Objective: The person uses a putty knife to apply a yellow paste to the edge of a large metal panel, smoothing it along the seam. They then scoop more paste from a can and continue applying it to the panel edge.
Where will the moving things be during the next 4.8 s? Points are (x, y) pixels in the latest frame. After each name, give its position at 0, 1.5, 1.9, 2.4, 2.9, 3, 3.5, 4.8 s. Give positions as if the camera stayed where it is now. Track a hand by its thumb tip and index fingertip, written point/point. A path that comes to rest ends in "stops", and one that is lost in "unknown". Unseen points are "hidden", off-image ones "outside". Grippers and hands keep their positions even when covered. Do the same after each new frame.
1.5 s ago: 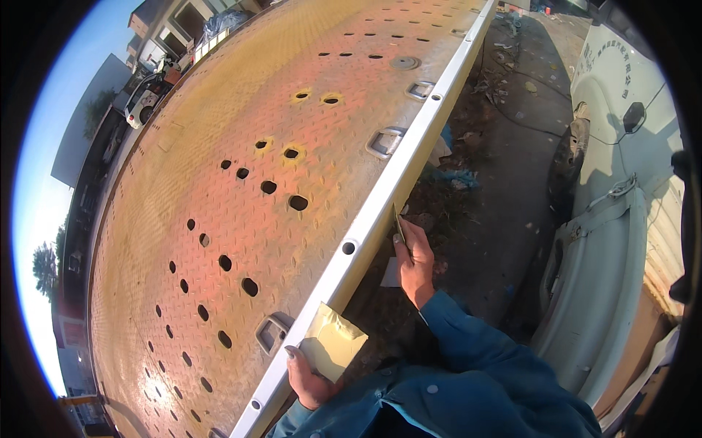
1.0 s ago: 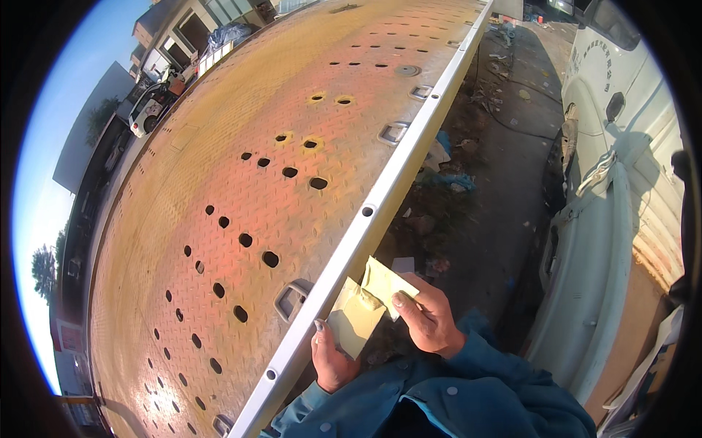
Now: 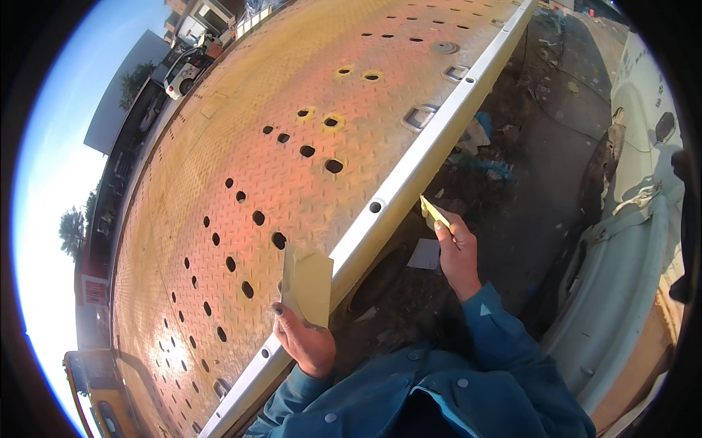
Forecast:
large metal putty scraper: (308, 285) (312, 341) (299, 349) (290, 366) (286, 377) (288, 379) (270, 371) (238, 388)
small yellow-coated putty knife: (435, 216) (333, 344) (450, 183) (369, 271) (317, 355) (311, 372) (314, 380) (365, 298)
left hand: (290, 308)/(284, 291) (273, 343)/(294, 333) (258, 355)/(278, 341) (257, 371)/(267, 361) (259, 382)/(264, 368) (261, 385)/(270, 369) (241, 378)/(258, 364) (234, 401)/(218, 394)
right hand: (437, 225)/(431, 211) (340, 357)/(329, 339) (449, 190)/(447, 183) (366, 277)/(368, 258) (322, 364)/(317, 350) (317, 381)/(311, 366) (320, 388)/(315, 378) (363, 304)/(362, 292)

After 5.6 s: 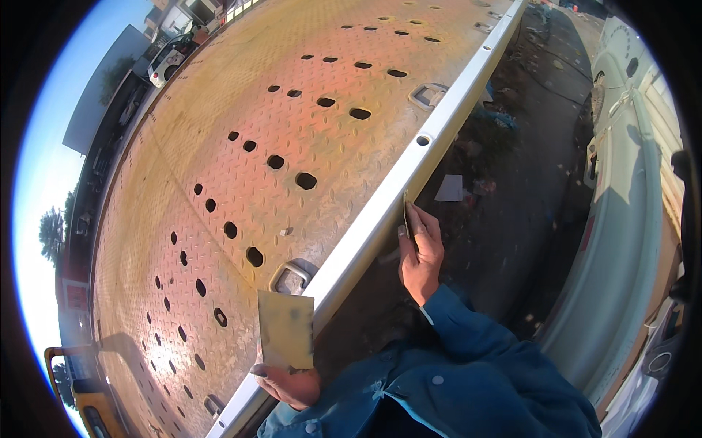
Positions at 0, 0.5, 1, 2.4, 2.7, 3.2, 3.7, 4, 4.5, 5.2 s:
large metal putty scraper: (287, 330) (323, 335) (318, 325) (300, 377) (292, 378) (283, 387) (278, 400) (272, 415) (247, 417) (244, 431)
small yellow-coated putty knife: (407, 217) (373, 304) (428, 222) (345, 356) (320, 391) (453, 169) (341, 311) (309, 387) (273, 428) (260, 437)
left hand: (251, 367)/(266, 333) (303, 350)/(289, 335) (265, 340)/(294, 311) (277, 387)/(282, 368) (250, 383)/(275, 364) (241, 396)/(265, 375) (239, 404)/(258, 389) (239, 415)/(262, 407) (227, 425)/(237, 409) outside/(239, 421)
right hand: (402, 230)/(406, 204) (377, 315)/(368, 293) (435, 228)/(427, 217) (350, 366)/(342, 350) (331, 394)/(318, 378) (446, 178)/(443, 167) (339, 320)/(338, 304) (315, 395)/(309, 382) (283, 435)/(273, 426) outside/(257, 436)

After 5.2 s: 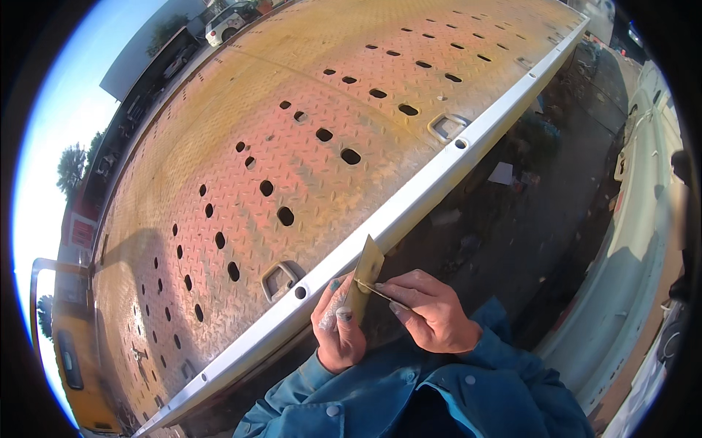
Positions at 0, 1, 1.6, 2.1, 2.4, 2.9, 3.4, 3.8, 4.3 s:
large metal putty scraper: (365, 278) (267, 317) (256, 332) (246, 340) (252, 341) (245, 351) (229, 369) (214, 372) (195, 389)
small yellow-coated putty knife: (383, 295) (435, 213) (349, 308) (457, 194) (391, 257) (294, 340) (349, 301) (317, 320) (254, 369)
left hand: (344, 312)/(353, 271) (240, 351)/(240, 329) (219, 358)/(235, 329) (217, 370)/(231, 338) (220, 367)/(237, 336) (209, 379)/(222, 351) (198, 403)/(210, 368) (189, 402)/(193, 366) (179, 406)/(184, 375)
right hand: (396, 303)/(382, 287) (432, 224)/(435, 205) (359, 311)/(354, 295) (455, 202)/(457, 188) (385, 267)/(389, 248) (304, 352)/(287, 337) (351, 311)/(350, 294) (314, 328)/(313, 314) (257, 377)/(251, 364)

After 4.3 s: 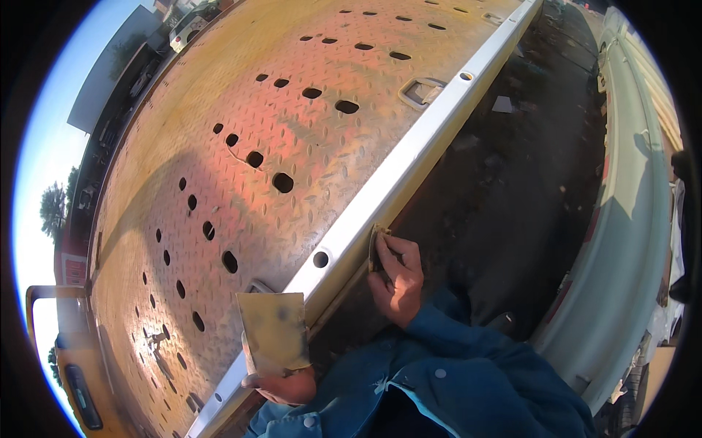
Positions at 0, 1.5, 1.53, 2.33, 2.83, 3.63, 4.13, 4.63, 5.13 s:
large metal putty scraper: (274, 332) (291, 343) (289, 346) (255, 380) (256, 394) (246, 365) (213, 377) (217, 382) (217, 384)
small yellow-coated putty knife: (377, 250) (416, 192) (411, 200) (280, 395) (297, 387) (283, 405) (395, 253) (341, 303) (361, 288)
left hand: (251, 375)/(245, 320) (241, 355)/(261, 334) (240, 358)/(259, 338) (222, 390)/(245, 368) (249, 421)/(254, 386) (212, 400)/(226, 358) (194, 406)/(198, 377) (192, 411)/(204, 377) (193, 412)/(201, 377)
right hand: (378, 270)/(378, 235) (417, 205)/(417, 181) (410, 216)/(410, 192) (293, 400)/(273, 389) (304, 388)/(298, 382) (307, 406)/(284, 403) (400, 261)/(394, 249) (337, 308)/(335, 288) (363, 297)/(362, 277)

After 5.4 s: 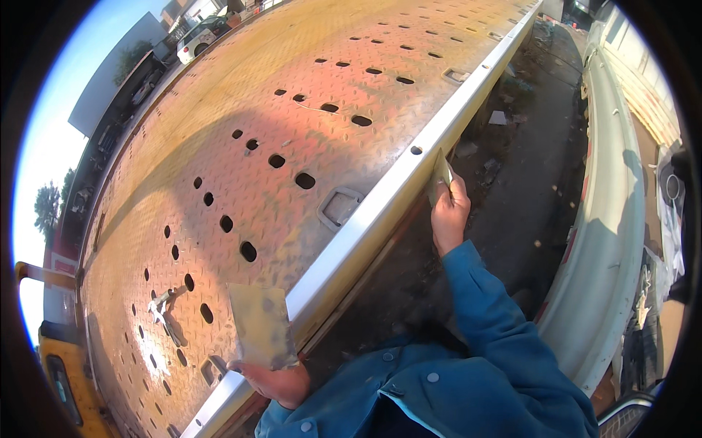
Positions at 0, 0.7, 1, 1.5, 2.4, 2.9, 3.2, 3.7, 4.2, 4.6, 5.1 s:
large metal putty scraper: (262, 325) (265, 322) (278, 313) (316, 305) (478, 95) (524, 68) (527, 49) (538, 43) (543, 25) (550, 20) (545, 20)
small yellow-coated putty knife: (441, 176) (438, 172) (434, 196) (423, 201) (514, 87) (552, 53) (547, 49) (539, 34) (559, 33) (558, 21) (560, 20)
left hand: (223, 361)/(242, 322) (227, 358)/(250, 317) (235, 350)/(259, 308) (261, 331)/(290, 297) (459, 97)/(464, 95) (512, 63)/(516, 67) (517, 42)/(520, 49) (529, 35)/(532, 42) (539, 22)/(538, 24) (549, 20)/(548, 20) (543, 17)/(543, 20)
right hand: (441, 181)/(440, 164) (435, 177)/(439, 158) (434, 204)/(434, 185) (427, 210)/(425, 191) (515, 87)/(504, 76) (563, 61)/(551, 49) (555, 48)/(548, 47) (538, 30)/(530, 33) (563, 32)/(560, 32) (561, 21)/(559, 21) (564, 20)/(562, 20)

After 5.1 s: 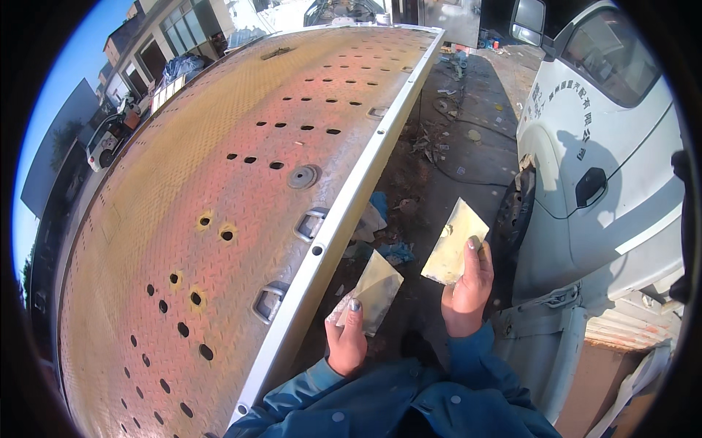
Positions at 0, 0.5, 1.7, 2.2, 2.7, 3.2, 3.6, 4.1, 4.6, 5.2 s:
large metal putty scraper: (372, 292) (417, 169) (462, 83) (466, 59) (443, 47) (445, 33) (444, 24) (427, 14) (426, 19) (420, 16)
small yellow-coated putty knife: (454, 242) (439, 174) (476, 74) (477, 52) (457, 69) (486, 73) (505, 75) (515, 79) (461, 41) (413, 21)
left hand: (353, 301)/(365, 286) (397, 167)/(406, 162) (455, 81)/(460, 84) (460, 56)/(466, 61) (435, 45)/(438, 49) (442, 30)/(444, 34) (443, 22)/(443, 25) (428, 13)/(425, 14) (428, 18)/(424, 20) (422, 15)/(419, 18)
right hand: (475, 243)/(466, 231) (446, 179)/(442, 176) (480, 75)/(477, 74) (478, 51)/(472, 51) (455, 65)/(450, 68) (486, 71)/(481, 72) (506, 73)/(504, 75) (515, 77)/(514, 80) (461, 39)/(460, 41) (414, 20)/(410, 20)

